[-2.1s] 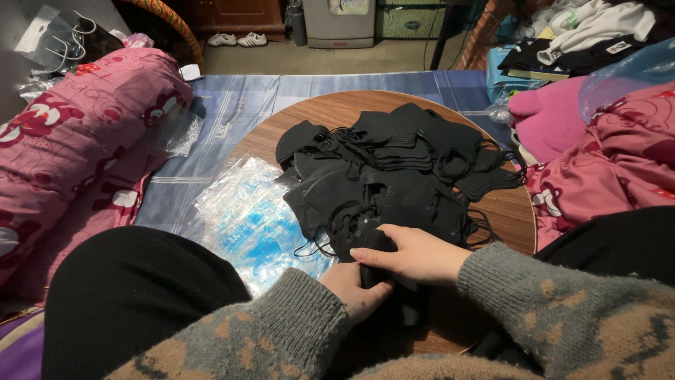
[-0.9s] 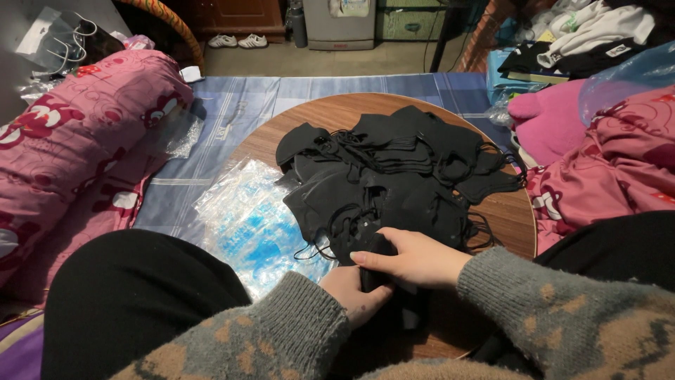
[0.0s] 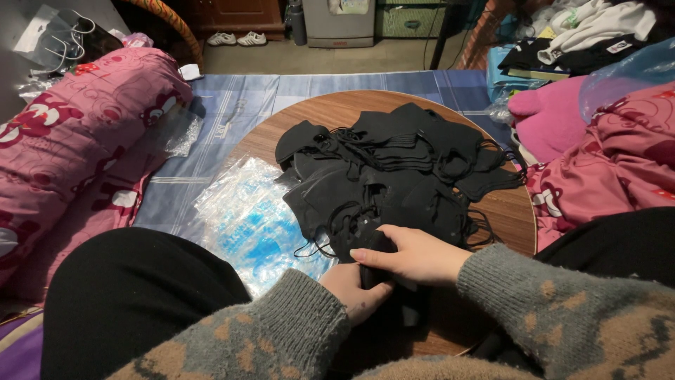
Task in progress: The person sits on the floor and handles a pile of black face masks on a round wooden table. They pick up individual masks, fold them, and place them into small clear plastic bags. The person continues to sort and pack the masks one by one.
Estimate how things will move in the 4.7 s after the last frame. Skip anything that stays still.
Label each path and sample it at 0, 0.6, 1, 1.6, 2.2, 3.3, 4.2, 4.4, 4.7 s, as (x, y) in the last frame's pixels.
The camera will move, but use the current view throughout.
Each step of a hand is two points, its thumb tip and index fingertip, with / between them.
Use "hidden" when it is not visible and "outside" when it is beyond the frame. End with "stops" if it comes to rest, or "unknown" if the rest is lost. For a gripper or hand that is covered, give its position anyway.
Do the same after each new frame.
stack of black face masks: (378, 264) (378, 264) (377, 265) (377, 264) (377, 265) (381, 264) (380, 259) (379, 247) (384, 235)
left hand: (392, 281)/(375, 285) (392, 281)/(377, 289) (393, 280)/(377, 285) (392, 280)/(376, 285) (392, 279)/(378, 283) (391, 282)/(376, 289) (390, 276)/(379, 268) (392, 257)/(383, 274) (392, 241)/(392, 263)
right hand: (354, 253)/(364, 251) (355, 253)/(363, 250) (355, 254)/(363, 250) (354, 253)/(365, 251) (355, 253)/(364, 250) (349, 252)/(364, 249) (354, 246)/(363, 249) (357, 233)/(362, 230) (365, 218)/(376, 223)

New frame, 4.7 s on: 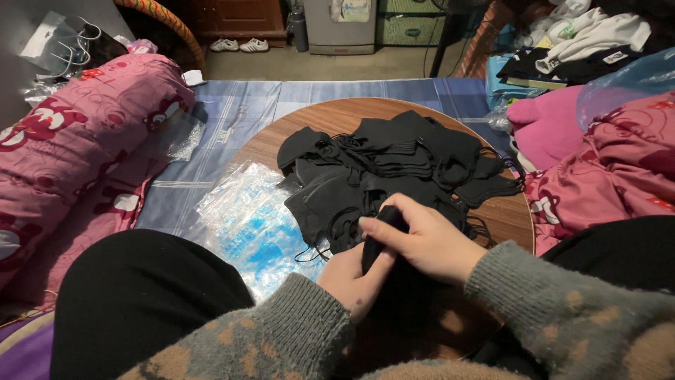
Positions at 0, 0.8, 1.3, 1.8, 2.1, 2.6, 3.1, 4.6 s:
stack of black face masks: (384, 241) (385, 237) (384, 236) (383, 237) (383, 235) (390, 215) (396, 205) (393, 218)
clear plastic bag: hidden hidden hidden hidden hidden (259, 229) (259, 229) (271, 244)
left hand: (392, 247)/(392, 268) (403, 265)/(399, 261) (398, 258)/(384, 246) (397, 258)/(384, 245) (394, 261)/(381, 245) (359, 237)/(342, 228) (260, 256)/(248, 261) (221, 247)/(220, 254)
right hand: (366, 224)/(377, 229) (365, 223)/(369, 221) (374, 222)/(369, 204) (374, 228)/(366, 195) (373, 231)/(365, 197) (395, 203)/(397, 189) (406, 191)/(410, 176) (400, 205)/(402, 193)

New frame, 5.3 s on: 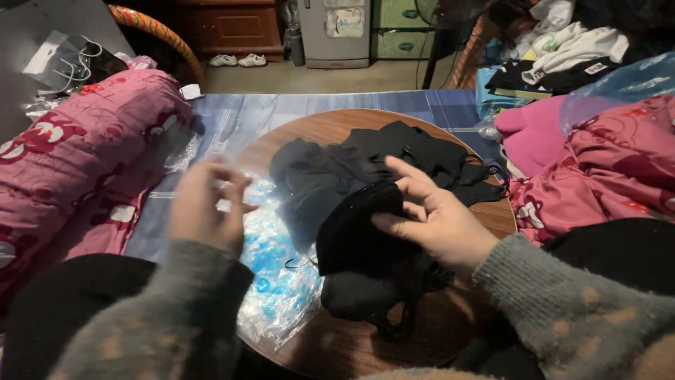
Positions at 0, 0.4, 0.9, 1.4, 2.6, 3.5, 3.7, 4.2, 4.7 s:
stack of black face masks: (361, 230) (375, 224) (387, 206) (358, 232) (360, 242) (390, 248) (391, 247) (388, 248) (386, 249)
clear plastic bag: (283, 201) (328, 197) (326, 183) (353, 193) (347, 217) (338, 195) (341, 191) (350, 198) (352, 208)
left hand: (243, 182)/(239, 185) (276, 182)/(247, 159) (254, 164)/(284, 171) (332, 212)/(346, 206) (346, 222)/(355, 214) (366, 236)/(376, 212) (370, 238)/(375, 215) (363, 236)/(367, 211) (373, 237)/(380, 211)
right hand: (380, 222)/(377, 203) (380, 217)/(382, 201) (397, 194)/(409, 180) (372, 247)/(363, 240) (373, 247)/(358, 238) (388, 201)/(393, 210) (396, 201)/(392, 211) (384, 216)/(390, 215) (374, 224)/(361, 216)

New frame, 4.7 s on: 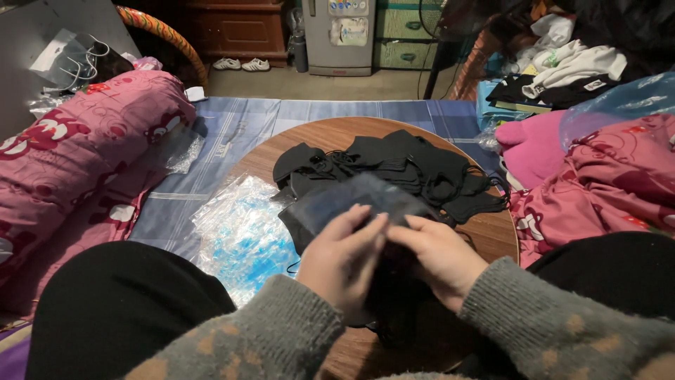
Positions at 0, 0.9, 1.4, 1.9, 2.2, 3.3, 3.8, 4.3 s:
stack of black face masks: (390, 255) (397, 224) (385, 232) (367, 216) (328, 191) (360, 197) hidden hidden
clear plastic bag: (364, 213) (400, 214) (400, 229) (375, 213) (336, 186) (355, 195) hidden hidden
left hand: (380, 243)/(387, 218) (439, 291)/(448, 249) (340, 207)/(337, 217) (365, 204)/(363, 211) (332, 192)/(332, 194) (379, 221)/(369, 225) (375, 247)/(377, 258) (383, 269)/(382, 277)
right hand: (379, 231)/(366, 222) (399, 210)/(400, 207) (379, 229)/(380, 210) (416, 180)/(419, 169) (393, 220)/(384, 200) (395, 193)/(397, 191) (592, 76)/(574, 77) outside

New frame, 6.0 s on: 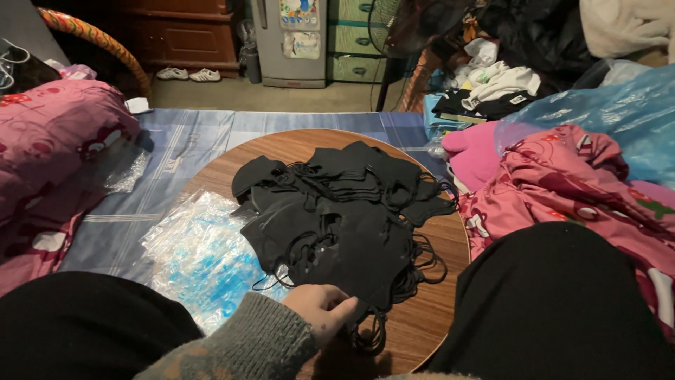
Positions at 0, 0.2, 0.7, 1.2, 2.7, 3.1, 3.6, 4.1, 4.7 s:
black face mask: (371, 255) (371, 255) (357, 263) (377, 249) (315, 249) (313, 250) (311, 237) (308, 240) hidden
black face mask: hidden hidden hidden hidden (380, 244) (352, 260) (355, 244) (351, 255) (344, 255)
left hand: (358, 297)/(349, 307) (356, 302)/(345, 313) (345, 298)/(335, 308) (281, 220)/(352, 260) (310, 245)/(319, 250) (289, 230)/(318, 237) (325, 240)/(330, 245) (315, 229)/(321, 243) (339, 229)/(349, 255)
right hand: (633, 227)/(633, 221) (576, 215)/(581, 207) (371, 273)/(359, 231) (381, 214)/(361, 206) (376, 224)/(389, 208) (337, 260)/(320, 249) (353, 223)/(361, 210) (350, 218)/(346, 210) (347, 218)/(344, 210)

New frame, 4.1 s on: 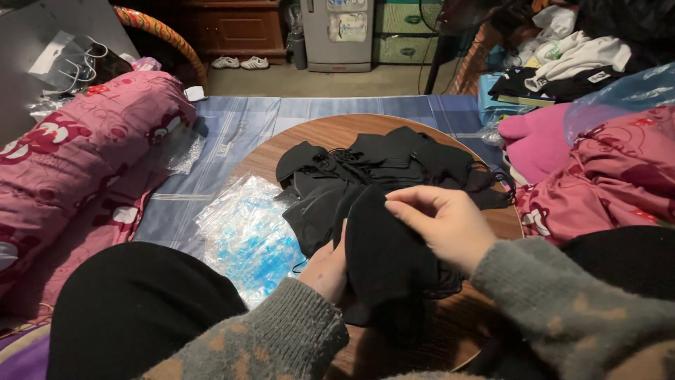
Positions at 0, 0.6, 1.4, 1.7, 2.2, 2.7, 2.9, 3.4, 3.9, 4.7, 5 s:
black face mask: (387, 245) (380, 244) (373, 246) (362, 241) (334, 232) (342, 233) (344, 234) (347, 239) (342, 238) (337, 228) hidden
black face mask: hidden hidden hidden hidden (410, 243) (410, 243) (409, 244) (420, 228) (393, 250) (386, 217) (380, 246)
left hand: (350, 216)/(357, 231) (375, 217)/(385, 245) (381, 233)/(382, 246) (352, 225)/(362, 240) (319, 214)/(329, 230) (328, 215)/(337, 233) (329, 218)/(336, 233) (336, 222)/(342, 236) (354, 228)/(346, 242) (341, 219)/(350, 237) (378, 215)/(384, 244)
right hand: (387, 207)/(384, 198) (384, 206)/(382, 198) (382, 206)/(374, 199) (374, 239)/(366, 214) (405, 229)/(415, 206) (407, 250)/(403, 217) (406, 247)/(400, 218) (411, 187)/(427, 185) (357, 274)/(366, 253) (401, 186)/(412, 177) (382, 218)/(377, 197)

